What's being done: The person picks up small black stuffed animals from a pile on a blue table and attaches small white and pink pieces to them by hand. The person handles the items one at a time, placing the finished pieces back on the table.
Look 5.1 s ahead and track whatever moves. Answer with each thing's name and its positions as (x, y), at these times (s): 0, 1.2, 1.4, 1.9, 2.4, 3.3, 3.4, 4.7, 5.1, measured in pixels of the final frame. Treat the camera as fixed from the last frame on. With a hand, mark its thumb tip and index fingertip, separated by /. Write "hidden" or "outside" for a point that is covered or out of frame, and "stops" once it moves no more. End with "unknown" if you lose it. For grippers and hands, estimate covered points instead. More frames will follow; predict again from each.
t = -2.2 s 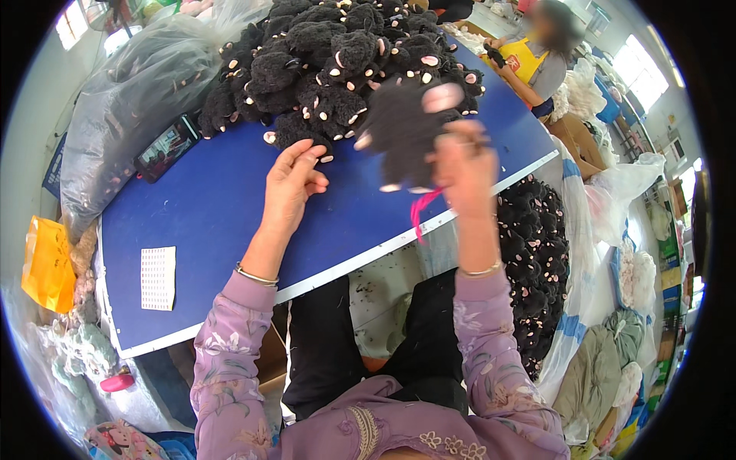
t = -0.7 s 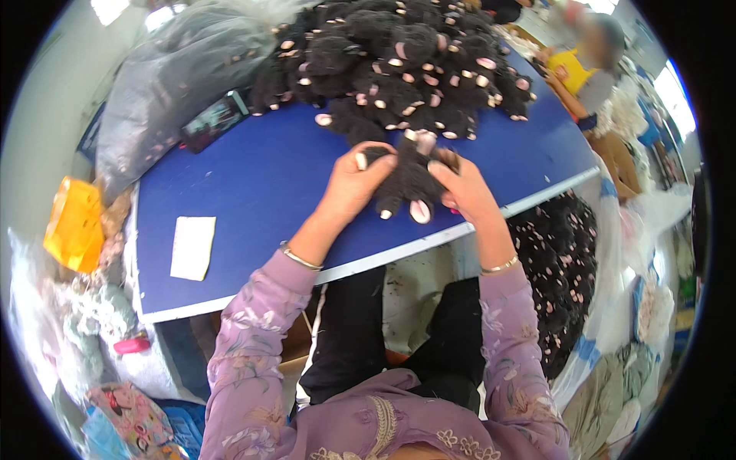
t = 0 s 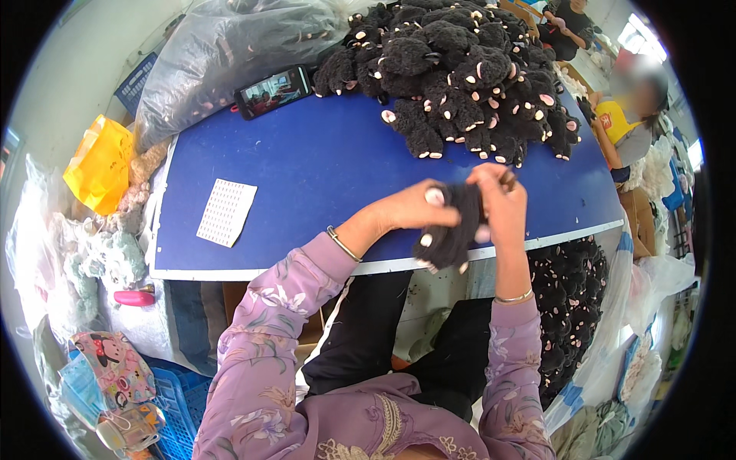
black plush lamb: (453, 224) (417, 148) (420, 149) (425, 157) (426, 156) (428, 152) (435, 156) hidden hidden
black plush lamb: (414, 127) (414, 127) (414, 127) (414, 127) (414, 127) (414, 127) (414, 127) (443, 156) (480, 179)
thread snips with pink cord: (506, 182) (493, 193) (480, 196) (483, 192) (482, 203) (477, 204) (501, 193) (505, 185) (491, 194)
left hand: (459, 217)/(459, 212) (431, 148)/(441, 156) (431, 148)/(441, 156) (439, 156)/(444, 170) (435, 154)/(440, 162) (426, 144)/(432, 140) (436, 157)/(441, 149) (426, 153)/(419, 133) (456, 174)/(446, 144)
right hand: (481, 176)/(478, 176) (471, 183)/(469, 178) (459, 189)/(464, 183) (459, 183)/(469, 177) (461, 191)/(467, 183) (444, 202)/(457, 203) (467, 185)/(478, 187) (489, 179)/(484, 181) (461, 194)/(461, 179)

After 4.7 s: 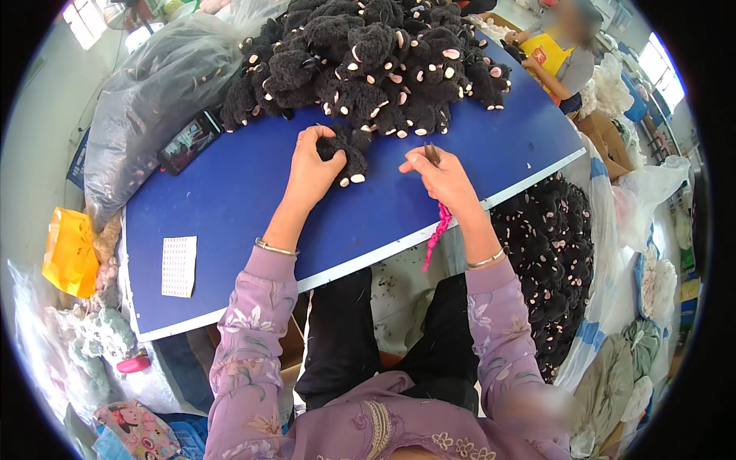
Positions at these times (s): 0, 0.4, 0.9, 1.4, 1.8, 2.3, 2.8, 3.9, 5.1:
black plush lamb: (346, 153) (378, 166) (369, 173) (371, 175) (366, 171) (346, 160) (347, 160) (352, 157) (376, 158)
thread snips with pink cord: (432, 156) (415, 172) (431, 165) (429, 164) (424, 167) (443, 156) (403, 185) (363, 197) (445, 153)
left hand: (341, 152)/(329, 135) (368, 165)/(355, 137) (359, 162)/(362, 150) (358, 163)/(367, 152) (354, 156)/(362, 149) (324, 147)/(333, 143) (326, 145)/(334, 142) (341, 148)/(344, 145) (342, 144)/(337, 131)
right hand: (412, 156)/(410, 160) (381, 182)/(380, 167) (398, 171)/(400, 156) (406, 157)/(405, 161) (397, 167)/(404, 162) (416, 155)/(414, 160) (375, 184)/(382, 178) (346, 200)/(352, 181) (421, 149)/(418, 150)

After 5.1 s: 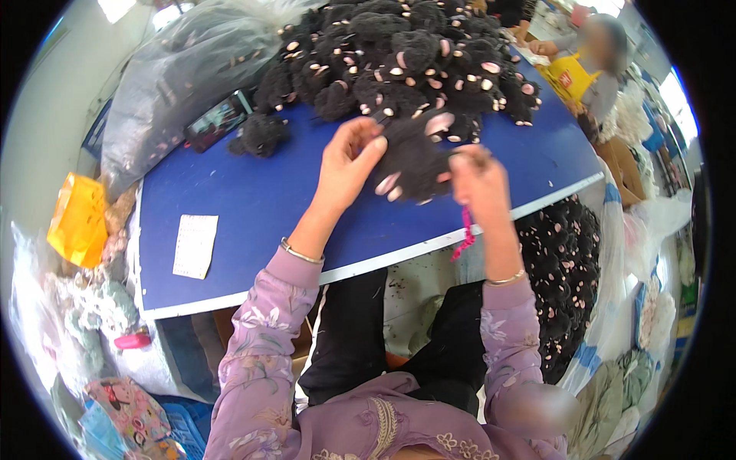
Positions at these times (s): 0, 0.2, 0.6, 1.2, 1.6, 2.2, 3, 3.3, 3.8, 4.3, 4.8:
black plush lamb: (412, 159) (620, 147) hidden hidden hidden hidden hidden hidden hidden hidden hidden
black plush lamb: (261, 135) (257, 132) (373, 154) (389, 164) (395, 161) (393, 172) (392, 169) (376, 166) (381, 154) (380, 159) (384, 151)
thread snips with pink cord: (478, 162) (563, 169) (462, 158) (439, 172) (460, 161) (445, 183) (444, 180) (443, 190) (426, 190) (441, 187) (449, 161)
left hand: (381, 141)/(377, 128) (288, 121)/(271, 104) (361, 160)/(354, 146) (388, 148)/(392, 145) (392, 154)/(392, 150) (393, 164)/(397, 164) (386, 160)/(391, 160) (361, 141)/(372, 143) (366, 143)/(376, 147) (364, 144)/(374, 149) (370, 140)/(381, 139)
right hand: (456, 156)/(452, 157) (583, 149)/(556, 134) (436, 158)/(435, 149) (418, 167)/(416, 163) (435, 157)/(428, 153) (421, 178)/(424, 169) (419, 178)/(426, 180) (416, 192)/(424, 196) (398, 183)/(408, 172) (414, 184)/(430, 192) (425, 155)/(430, 168)

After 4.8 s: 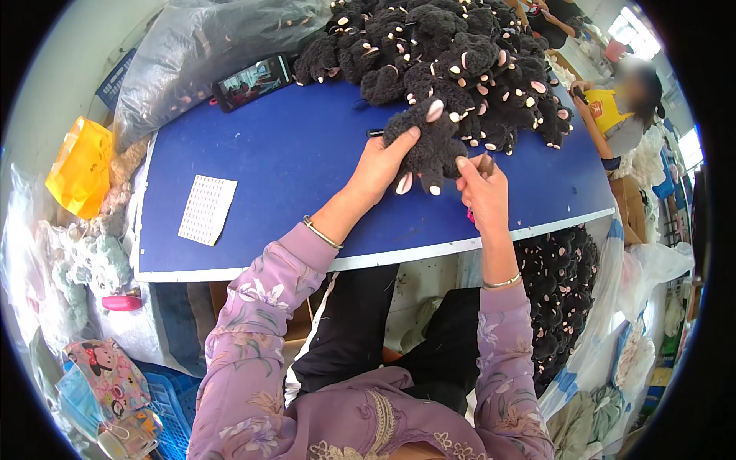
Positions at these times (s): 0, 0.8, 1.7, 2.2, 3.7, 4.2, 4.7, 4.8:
black plush lamb: (425, 145) (437, 148) (499, 163) (543, 167) (533, 215) (535, 216) (532, 224) (531, 226)
thread snips with pink cord: (485, 168) (510, 175) (496, 208) (517, 205) hidden hidden hidden hidden
left hand: (415, 131)/(423, 133) (424, 154)/(426, 128) (445, 163)/(429, 184) (437, 192)/(432, 174) (307, 222)/(291, 229) (311, 224)/(301, 231) (310, 221)/(293, 228) (306, 220)/(292, 228)
right hand: (463, 157)/(465, 171) (486, 160)/(483, 167) (518, 155)/(512, 149) (561, 167)/(549, 158) (527, 197)/(532, 190) (521, 192)/(525, 186) stops

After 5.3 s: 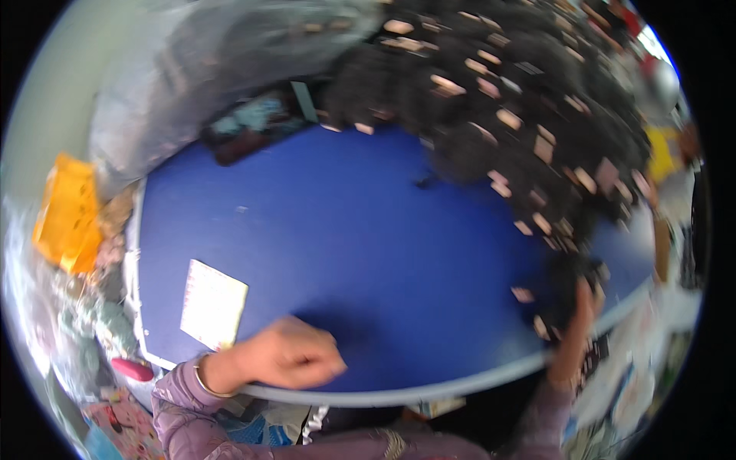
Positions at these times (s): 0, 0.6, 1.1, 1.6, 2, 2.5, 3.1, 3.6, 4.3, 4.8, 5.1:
black plush lamb: (560, 293) (564, 298) (549, 264) (547, 251) (654, 351) hidden hidden hidden hidden hidden hidden
black plush lamb: hidden hidden hidden hidden hidden (366, 106) (458, 169) (497, 285) (473, 275) (515, 294) (518, 291)
thread snips with pink cord: hidden hidden (566, 321) (574, 308) (574, 298) (573, 287) (580, 288) (586, 284) (556, 279) (548, 309) (570, 301)
heap of black plush lambs: (506, 103) (506, 103) (506, 103) (506, 103) (506, 103) (506, 103) (539, 114) (559, 140) (567, 152) stops
left hand: (339, 366)/(324, 367) (559, 332)/(553, 291) (543, 267)/(539, 266) (530, 252)/(527, 244) (607, 358)/(632, 305) (421, 98)/(401, 70) (523, 204)/(495, 151) (533, 263)/(527, 211) (482, 287)/(484, 223) (541, 278)/(551, 255) (536, 294)/(532, 271)
right hand: (579, 282)/(579, 272) (588, 289)/(572, 272) (552, 309)/(562, 302) (558, 300)/(560, 297) (555, 283)/(561, 264) (567, 278)/(550, 278) (574, 277)/(556, 276) (587, 273)/(577, 263) (546, 271)/(531, 255) (531, 304)/(521, 292) (552, 289)/(548, 277)

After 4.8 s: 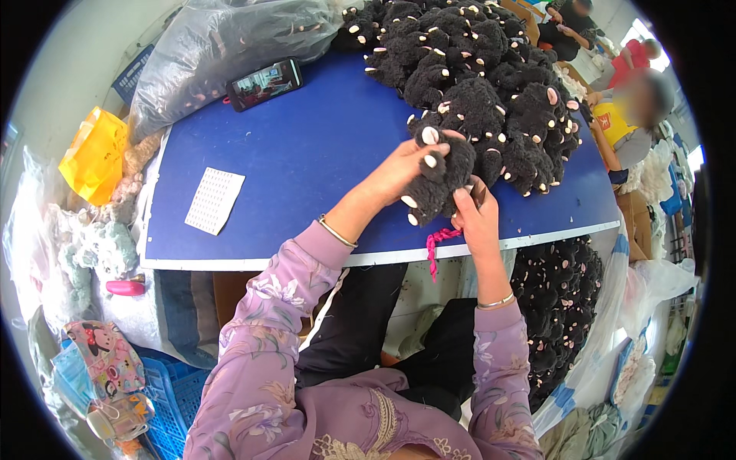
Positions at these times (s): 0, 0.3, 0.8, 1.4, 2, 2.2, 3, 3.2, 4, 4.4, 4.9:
black plush lamb: (440, 176) (446, 179) (435, 156) (436, 151) (432, 149) (432, 150) (429, 148) (429, 149) (444, 168) (446, 169) (479, 159)
thread snips with pink cord: (478, 195) (496, 186) (507, 191) (468, 200) (488, 199) (455, 204) (468, 205) (467, 205) (512, 188) (524, 184) (518, 186)
left hand: (448, 148)/(460, 142) (455, 170)/(456, 168) (424, 136)/(439, 139) (419, 132)/(440, 144) (435, 144)/(431, 146) (433, 144)/(431, 148) (434, 140)/(429, 136) (433, 139)/(430, 136) (452, 174)/(452, 156) (453, 178)/(454, 159) (440, 148)/(435, 154)
right hand: (459, 188)/(451, 185) (474, 174)/(470, 170) (491, 179)/(480, 184) (446, 188)/(461, 177) (466, 181)/(478, 175) (441, 194)/(448, 182) (442, 199)/(455, 208) (441, 200)/(456, 208) (489, 178)/(484, 181) (506, 174)/(496, 182) (493, 173)/(494, 175)

